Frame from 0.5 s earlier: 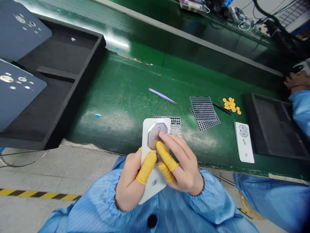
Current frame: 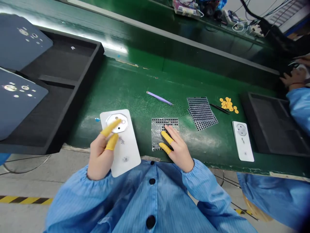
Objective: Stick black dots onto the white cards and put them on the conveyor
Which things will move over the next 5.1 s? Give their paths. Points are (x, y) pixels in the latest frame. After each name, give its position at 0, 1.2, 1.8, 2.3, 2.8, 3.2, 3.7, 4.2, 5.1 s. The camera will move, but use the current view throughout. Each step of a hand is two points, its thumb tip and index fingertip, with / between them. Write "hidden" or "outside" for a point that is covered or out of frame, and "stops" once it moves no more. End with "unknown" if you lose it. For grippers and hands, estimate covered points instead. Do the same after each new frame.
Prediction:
white phone-back card with grey underside: (121, 142) (148, 140) (137, 149) (142, 160) (144, 158) (144, 157) (145, 162) (163, 156) (222, 145)
left hand: (123, 134)/(121, 124) (153, 133)/(154, 129) (144, 145)/(135, 122) (152, 159)/(147, 132) (152, 159)/(146, 132) (153, 157)/(147, 131) (147, 142)/(147, 137) (159, 144)/(159, 135) (91, 123)/(93, 114)
right hand: (163, 143)/(161, 132) (154, 133)/(151, 130) (152, 135)/(146, 131) (151, 159)/(144, 146) (153, 155)/(146, 144) (153, 155)/(144, 140) (146, 147)/(157, 116) (149, 158)/(171, 124) unknown

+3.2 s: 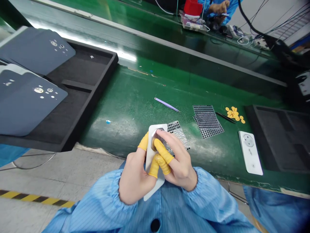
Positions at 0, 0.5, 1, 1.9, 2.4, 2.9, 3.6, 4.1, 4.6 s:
white phone-back card with grey underside: (155, 161) (155, 163) (167, 155) (222, 152) (250, 151) stops
white phone-back card with grey underside: (31, 105) (31, 105) (31, 105) (31, 105) (29, 100) (101, 131) (153, 143) (157, 149) (154, 139)
partly used clear sheet of black dots: (177, 135) (177, 135) (177, 135) (177, 135) (177, 135) (172, 137) (167, 142) (168, 142) (165, 138)
left hand: (160, 162)/(156, 137) (156, 147)/(156, 142) (166, 149)/(166, 141) (104, 126)/(106, 117) (15, 102)/outside (99, 121)/(115, 120) (162, 140)/(161, 138) (163, 139)/(164, 144) (162, 136)/(162, 133)
right hand: (161, 160)/(155, 145) (156, 151)/(166, 123) (156, 163)/(179, 131) unknown

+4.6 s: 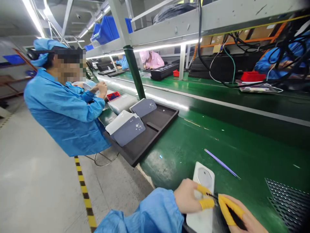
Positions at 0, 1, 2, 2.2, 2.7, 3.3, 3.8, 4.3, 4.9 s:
white phone-back card with grey underside: (201, 197) (219, 212) (221, 215) (223, 215) (221, 215) (219, 208) (212, 200) (191, 187) (219, 217)
partly used clear sheet of black dots: (216, 206) (237, 201) (237, 201) (237, 201) (237, 201) (237, 201) (237, 201) (227, 218) (230, 207)
left hand: (213, 200)/(211, 196) outside/(203, 180) outside/(210, 191) outside/(212, 189) outside/(212, 193) outside/(205, 184) (215, 209)/(210, 196) (186, 182)/(181, 166) (221, 207)/(220, 209)
right hand: (228, 210)/(222, 199) (222, 232)/(214, 209) outside/(218, 216) outside/(225, 214) outside/(222, 221) outside/(215, 208) (212, 228)/(212, 206) (227, 223)/(224, 208) (236, 229)/(230, 213)

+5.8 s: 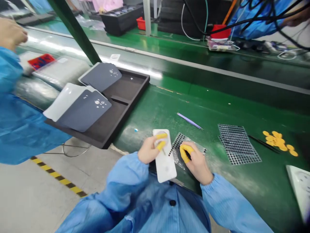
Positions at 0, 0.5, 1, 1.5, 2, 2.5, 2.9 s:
white phone-back card with grey underside: (164, 155) (173, 171) (175, 170) (176, 173) (177, 174) (178, 172) (183, 166)
partly used clear sheet of black dots: (186, 153) (190, 146) stops
left hand: (167, 145)/(167, 136) (175, 163)/(176, 151) (175, 167)/(183, 158) (176, 162)/(181, 156) (182, 161)/(181, 157) (181, 154)/(182, 151) (185, 161)/(181, 154)
right hand: (185, 152)/(181, 148) (180, 162)/(173, 157) (184, 166)/(176, 160) (181, 168)/(173, 154) (184, 159)/(190, 146) (182, 157)/(193, 138) (191, 156)/(202, 138)

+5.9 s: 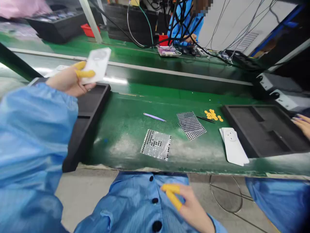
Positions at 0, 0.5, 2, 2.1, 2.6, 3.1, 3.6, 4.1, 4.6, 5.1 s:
white phone-back card: (96, 66) (127, 155) (150, 135) (151, 135) (151, 138) (148, 140) (151, 141) (151, 143) (148, 144) (147, 145)
partly used clear sheet of black dots: (156, 144) (158, 143) hidden hidden (163, 147) stops
left hand: (84, 69)/(96, 65) (131, 154)/(134, 152) (153, 147)/(148, 135) (156, 146)/(150, 134) (153, 150)/(147, 136) (152, 153)/(148, 136) (155, 151)/(150, 137) (155, 152)/(149, 138) (155, 143)/(152, 138) (152, 140)/(153, 140)
right hand: (166, 189)/(161, 182) (160, 154)/(156, 149) (157, 136)/(153, 126) (156, 135)/(153, 127) (160, 139)/(154, 131) (154, 145)/(149, 136) (158, 145)/(153, 131) (158, 148)/(150, 134) (158, 137)/(161, 123) (156, 141)/(159, 125)

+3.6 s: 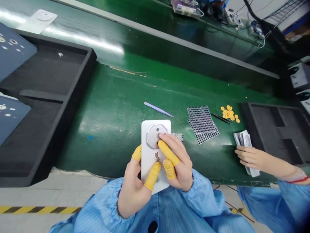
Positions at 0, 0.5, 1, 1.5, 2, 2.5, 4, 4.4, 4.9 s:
white phone-back card: (156, 156) (155, 157) (151, 166) (150, 163) (123, 145) (129, 141) (130, 142) (126, 141) (107, 145)
partly used clear sheet of black dots: (178, 138) (178, 138) (178, 138) (178, 138) (178, 138) (178, 138) (178, 138) (178, 138) (163, 150)
purple tweezers: (158, 109) (158, 109) (158, 109) (158, 109) (158, 109) (151, 123) (159, 117) (164, 108) (164, 108)
left hand: (160, 166)/(153, 144) (160, 168)/(151, 145) (162, 161)/(157, 149) (157, 153)/(157, 150) (130, 135)/(126, 120) (130, 146)/(126, 145) (129, 148)/(128, 147) (130, 145)/(120, 127) (110, 141)/(108, 128)
right hand: (165, 161)/(161, 144) (164, 163)/(156, 146) (165, 148)/(172, 128) (162, 153)/(171, 135) (157, 118)/(156, 108) (147, 124)/(143, 120) (157, 120)/(150, 118) (140, 131)/(137, 119) (154, 148)/(154, 136)

